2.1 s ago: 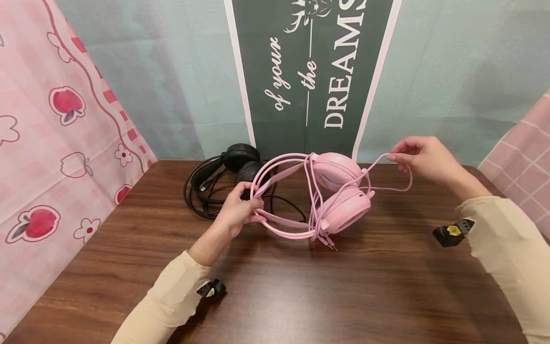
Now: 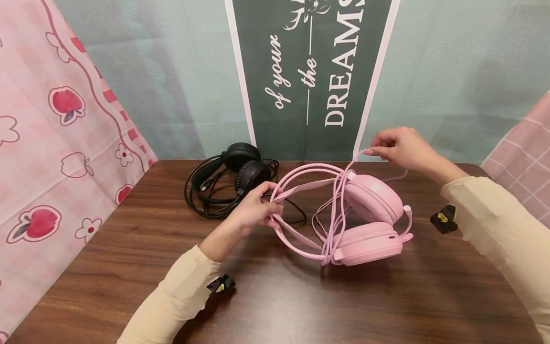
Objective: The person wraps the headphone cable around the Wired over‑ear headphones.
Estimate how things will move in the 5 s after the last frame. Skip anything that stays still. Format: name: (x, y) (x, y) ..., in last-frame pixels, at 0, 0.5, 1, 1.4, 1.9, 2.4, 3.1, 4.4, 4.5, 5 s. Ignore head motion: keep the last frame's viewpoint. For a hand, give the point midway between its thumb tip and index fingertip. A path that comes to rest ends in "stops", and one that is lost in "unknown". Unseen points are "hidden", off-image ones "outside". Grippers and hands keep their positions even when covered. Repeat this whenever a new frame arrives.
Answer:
pink wired over-ear headphones: (342, 215) (336, 206) (327, 192) (321, 184) (307, 173) (292, 159) (284, 149) (275, 139) (275, 140) (278, 143)
left hand: (288, 202) (279, 197) (272, 192) (265, 191) (254, 187) (243, 183) (237, 177) (231, 174) (231, 175) (237, 176)
right hand: (378, 153) (386, 159) (388, 166) (384, 168) (387, 174) (394, 173) (393, 173) (401, 178) (399, 179) (386, 190)

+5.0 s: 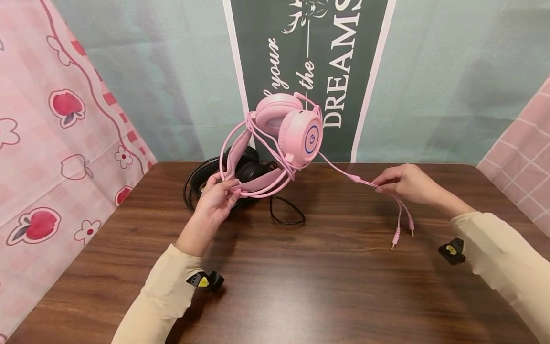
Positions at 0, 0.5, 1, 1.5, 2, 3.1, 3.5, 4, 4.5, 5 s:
pink wired over-ear headphones: (277, 144) (284, 147) (292, 151) (297, 158) (307, 167) (323, 183) (326, 187) (330, 189) (334, 192) (340, 198)
left hand: (236, 177) (246, 178) (254, 180) (257, 183) (266, 187) (277, 195) (280, 198) (283, 200) (288, 202) (294, 205)
right hand: (383, 189) (364, 201) (352, 205) (349, 195) (348, 184) (364, 153) (361, 155) (354, 151) (346, 155) (343, 158)

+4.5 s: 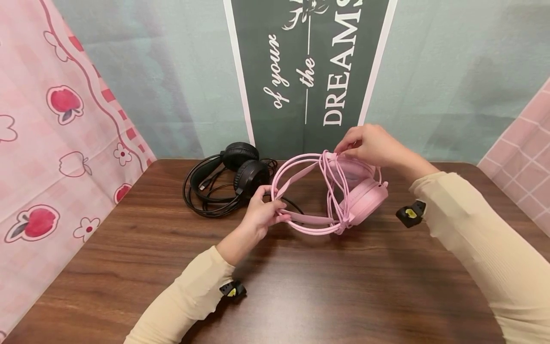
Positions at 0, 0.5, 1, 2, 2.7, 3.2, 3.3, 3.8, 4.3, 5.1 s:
pink wired over-ear headphones: (334, 191) (340, 197) (339, 195) (335, 200) (333, 199) (333, 199) (333, 199) (333, 198) (346, 190) (382, 175)
right hand: (346, 153) (344, 156) (349, 150) (389, 187) (379, 187) (342, 211) (334, 218) (327, 227) (341, 216) (377, 195)

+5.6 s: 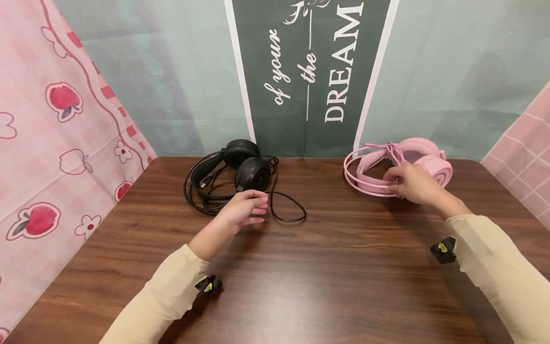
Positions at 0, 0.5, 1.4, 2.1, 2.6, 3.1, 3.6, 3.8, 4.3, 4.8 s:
left hand: (272, 199) (260, 193) (210, 169) (190, 171) (195, 175) (200, 182) (200, 182) (199, 181) (193, 185) (192, 180)
right hand: (395, 186) (392, 184) (366, 187) (347, 211) (341, 219) (330, 220) stops

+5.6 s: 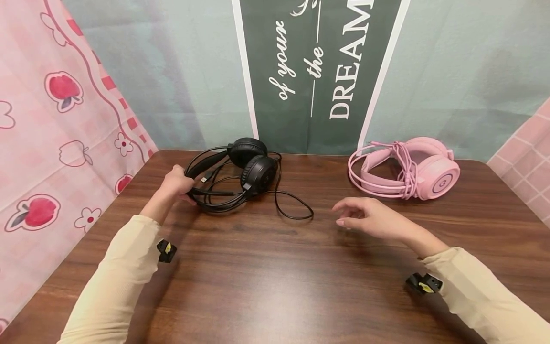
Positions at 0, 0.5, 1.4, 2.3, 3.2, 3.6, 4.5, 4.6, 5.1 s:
black wired over-ear headphones: (235, 174) (237, 173) (275, 166) (231, 175) (228, 182) (246, 182) (234, 182) (233, 180) (229, 183)
left hand: (191, 180) (196, 185) (229, 173) (188, 187) (185, 193) (200, 189) (188, 189) stops
right hand: (342, 219) (347, 218) (362, 216) (338, 222) (333, 224) (379, 225) (416, 222) (415, 219) (427, 206)

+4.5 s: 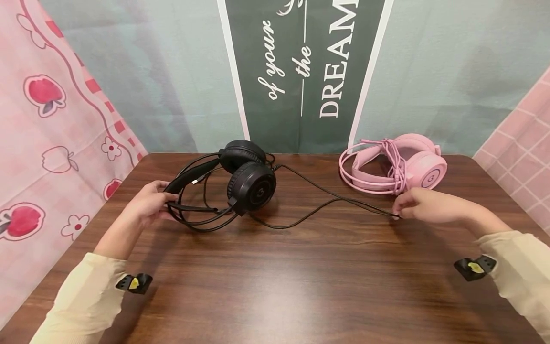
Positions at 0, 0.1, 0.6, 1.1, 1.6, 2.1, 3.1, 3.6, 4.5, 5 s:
black wired over-ear headphones: (224, 183) (224, 182) (219, 185) (219, 184) (230, 185) (246, 176) (243, 190) (224, 173) (208, 159) (229, 159)
left hand: (178, 192) (178, 192) (174, 191) (175, 189) (183, 186) (199, 178) (198, 179) (179, 178) (168, 182) (188, 179)
right hand: (406, 218) (405, 215) (416, 201) unknown

